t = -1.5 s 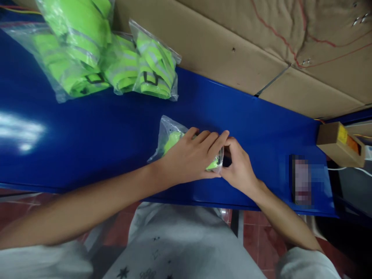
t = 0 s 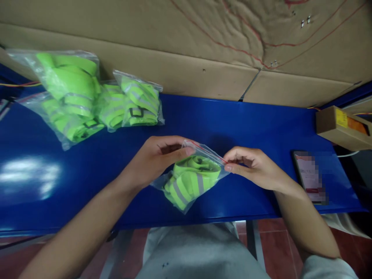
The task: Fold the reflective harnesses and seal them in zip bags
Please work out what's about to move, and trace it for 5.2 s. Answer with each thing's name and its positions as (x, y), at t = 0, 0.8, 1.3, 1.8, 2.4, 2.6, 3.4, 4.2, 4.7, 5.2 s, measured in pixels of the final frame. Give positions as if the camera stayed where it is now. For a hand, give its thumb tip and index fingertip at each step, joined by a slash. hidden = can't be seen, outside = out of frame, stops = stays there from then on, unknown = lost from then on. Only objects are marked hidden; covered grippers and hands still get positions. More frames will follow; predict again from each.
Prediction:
rolled neon reflective harness: (192, 181) (193, 206) (197, 193) (194, 178) (192, 171) (192, 173) (195, 181) (197, 187) (198, 191) (199, 196)
clear zip bag: (191, 176) (195, 202) (196, 189) (194, 173) (193, 166) (193, 167) (195, 176) (197, 184) (198, 187) (199, 192)
left hand: (197, 151)/(198, 148) (213, 174)/(213, 177) (204, 156)/(206, 160) (192, 143)/(196, 145) (187, 138)/(190, 138) (189, 140)/(192, 140) (195, 145)/(197, 146) (202, 151)/(204, 154) (205, 154)/(209, 152) (208, 159)/(215, 155)
right hand: (225, 165)/(223, 165) (228, 154)/(223, 152) (218, 168)/(219, 166) (227, 161)/(228, 159) (226, 155)/(230, 157) (225, 154)/(228, 157) (220, 158)/(223, 160) (218, 160)/(220, 164) (215, 162)/(218, 164) (213, 163)/(215, 164)

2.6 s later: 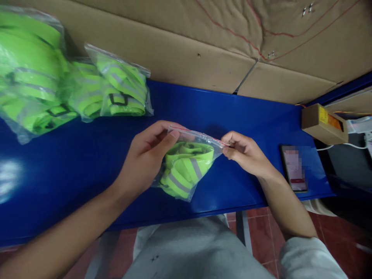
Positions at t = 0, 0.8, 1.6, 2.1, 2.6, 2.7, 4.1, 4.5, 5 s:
rolled neon reflective harness: (186, 168) (188, 176) (192, 183) (194, 187) (195, 192) (195, 192) (199, 198) (198, 199) (196, 197)
clear zip bag: (187, 163) (188, 172) (192, 179) (193, 183) (194, 188) (194, 188) (201, 194) (199, 194) (196, 193)
left hand: (183, 133)/(186, 133) (189, 138)/(191, 140) (197, 145)/(199, 148) (200, 148)/(203, 146) (203, 154)/(210, 149) (204, 155)/(211, 150) (209, 163)/(207, 142) (206, 159)/(205, 143) (201, 153)/(201, 157)
right hand: (220, 149)/(223, 151) (215, 153)/(218, 155) (212, 155)/(215, 158) (210, 156)/(212, 159) (207, 158)/(210, 159) (207, 157)/(210, 160) (201, 157)/(204, 160) (202, 157)/(202, 155) (203, 157)/(203, 157)

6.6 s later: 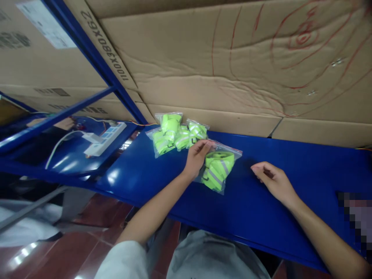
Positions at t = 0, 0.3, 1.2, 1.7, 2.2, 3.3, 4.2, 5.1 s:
rolled neon reflective harness: (218, 170) (217, 163) (182, 128) stops
clear zip bag: (219, 167) (217, 160) (182, 127) stops
left hand: (212, 142)/(214, 146) (211, 141)/(210, 143) (201, 83)/(203, 74) (214, 107)/(217, 105) (247, 151)/(246, 137) (235, 143)/(232, 144) (218, 139)/(217, 126) (203, 152)/(206, 131)
right hand: (253, 169)/(252, 171) (246, 174)/(241, 165) (250, 170)/(249, 157) (252, 153)/(254, 150) (253, 142)/(261, 137) (261, 143)/(254, 135) (238, 145)/(235, 135) (235, 151)/(231, 148)

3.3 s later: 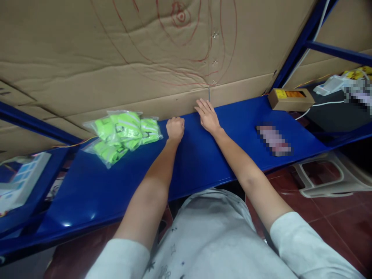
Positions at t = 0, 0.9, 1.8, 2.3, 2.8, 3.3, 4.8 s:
neon reflective harness: (150, 130) (150, 130) (150, 130) (180, 144) (179, 135) (182, 133) (178, 134)
clear zip bag: (151, 129) (151, 129) (151, 129) (181, 144) (182, 136) (182, 133) (179, 135)
left hand: (184, 123)/(183, 125) (162, 123)/(157, 112) (157, 142)/(149, 120) (161, 151)/(169, 134) (186, 144)/(186, 137) (188, 143)/(189, 140) (171, 132)/(171, 134)
right hand: (201, 114)/(195, 110) (183, 122)/(177, 115) (185, 129)/(183, 128) (186, 124)/(184, 123) (194, 128)/(194, 124) (188, 135)/(193, 131) (186, 139)/(188, 139)

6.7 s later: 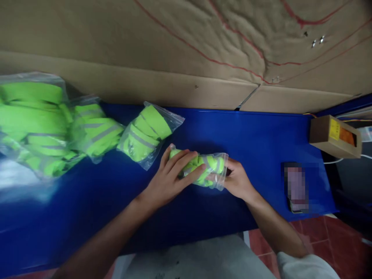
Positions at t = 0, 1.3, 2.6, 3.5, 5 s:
rolled neon reflective harness: (146, 135) (146, 135) (221, 184) (216, 146) (205, 158)
clear zip bag: (149, 134) (149, 134) (233, 182) (219, 149) (209, 162)
neon reflective harness: (199, 168) (128, 182) stops
clear zip bag: (202, 169) (207, 160) (262, 121) stops
left hand: (186, 172)/(202, 168) (211, 191)/(197, 167) (201, 195)/(209, 175) (197, 160)/(209, 147) (198, 182)/(200, 187)
right hand: (206, 177)/(208, 168) (249, 206)/(230, 159) unknown

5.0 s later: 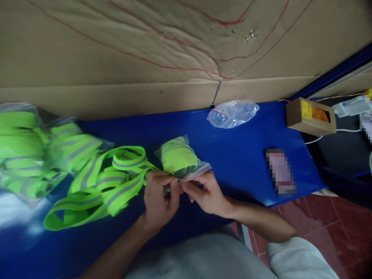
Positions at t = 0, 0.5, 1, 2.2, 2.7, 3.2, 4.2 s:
rolled neon reflective harness: (178, 157) (176, 155) (179, 180) (181, 178) (220, 149) (178, 166) (183, 168)
clear zip bag: (182, 160) (180, 159) (189, 185) (186, 177) (161, 178) (117, 179) (225, 127)
left hand: (174, 180)/(175, 184) (170, 191)/(172, 190) (180, 184)/(166, 162) (186, 186)/(184, 160) unknown
right hand: (180, 184)/(182, 196) (176, 183)/(178, 183) (201, 175)/(204, 175) (185, 186)/(185, 171) (226, 145)/(221, 142) (188, 179)/(196, 135) (226, 134)/(241, 111)

